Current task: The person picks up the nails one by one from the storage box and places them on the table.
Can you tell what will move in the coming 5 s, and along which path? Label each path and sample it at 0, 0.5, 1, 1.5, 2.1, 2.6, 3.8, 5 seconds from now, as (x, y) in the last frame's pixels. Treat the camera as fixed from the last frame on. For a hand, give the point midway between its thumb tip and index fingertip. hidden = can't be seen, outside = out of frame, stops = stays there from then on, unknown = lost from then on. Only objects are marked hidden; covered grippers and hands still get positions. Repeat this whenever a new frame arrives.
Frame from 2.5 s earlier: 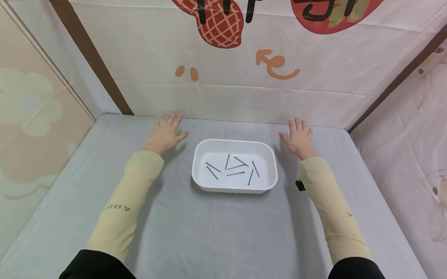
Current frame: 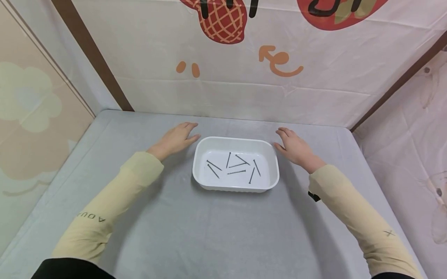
left hand: (189, 130) (191, 132) (193, 137) (193, 137) (192, 139) (191, 140) (191, 143) (191, 144)
right hand: (266, 138) (263, 140) (258, 141) (255, 142) (251, 141) (245, 142) (230, 141) (214, 140)

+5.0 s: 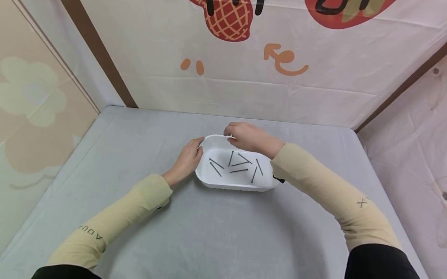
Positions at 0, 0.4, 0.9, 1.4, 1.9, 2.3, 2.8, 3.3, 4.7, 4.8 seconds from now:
right hand: (217, 139) (214, 142) (212, 146) (209, 151) (206, 154) (206, 156) (204, 156) (204, 157) (207, 161) (207, 162)

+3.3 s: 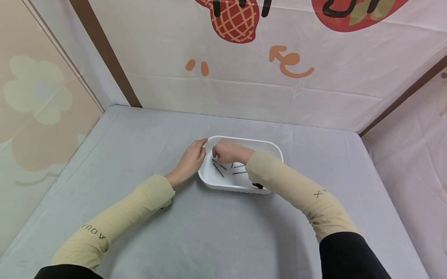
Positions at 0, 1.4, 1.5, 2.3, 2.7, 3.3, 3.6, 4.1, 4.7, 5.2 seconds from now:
dark metal nail: (220, 164) (220, 163) (220, 163) (221, 161) (222, 157) (225, 155) (227, 153) (231, 151) (235, 149) (239, 146)
right hand: (207, 158) (210, 162) (210, 163) (209, 159) (210, 157) (213, 155) (216, 154) (220, 153) (223, 149) (228, 146)

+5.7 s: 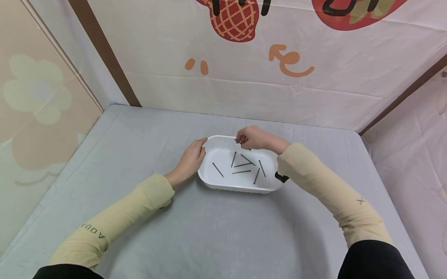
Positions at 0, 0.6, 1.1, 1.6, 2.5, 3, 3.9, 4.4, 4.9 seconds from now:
dark metal nail: (243, 144) (248, 143) (254, 142) (260, 139) (272, 139) (280, 140) (290, 143) (295, 146) (297, 148)
right hand: (231, 144) (236, 143) (242, 141) (248, 139) (260, 139) (268, 139) (278, 142) (283, 145) (286, 147)

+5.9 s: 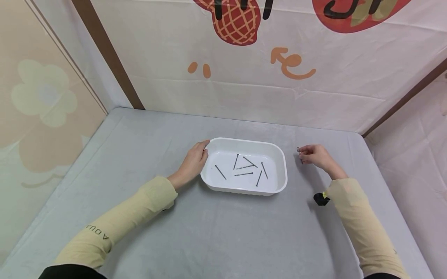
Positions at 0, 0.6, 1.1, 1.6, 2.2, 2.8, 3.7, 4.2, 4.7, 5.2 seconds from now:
right hand: (290, 154) (290, 157) (290, 160) (289, 160) (291, 157) (289, 153) (287, 151) (285, 151) (282, 153) (278, 152)

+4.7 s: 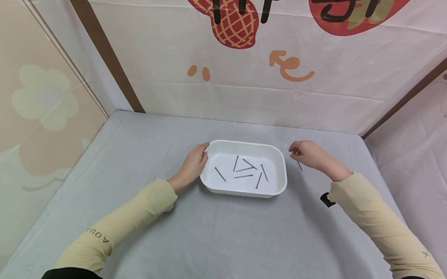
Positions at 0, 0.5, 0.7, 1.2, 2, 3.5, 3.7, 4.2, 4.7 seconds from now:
right hand: (281, 154) (277, 154) (275, 154) (272, 155) (264, 156) (247, 155) (244, 155) (239, 154) (234, 153)

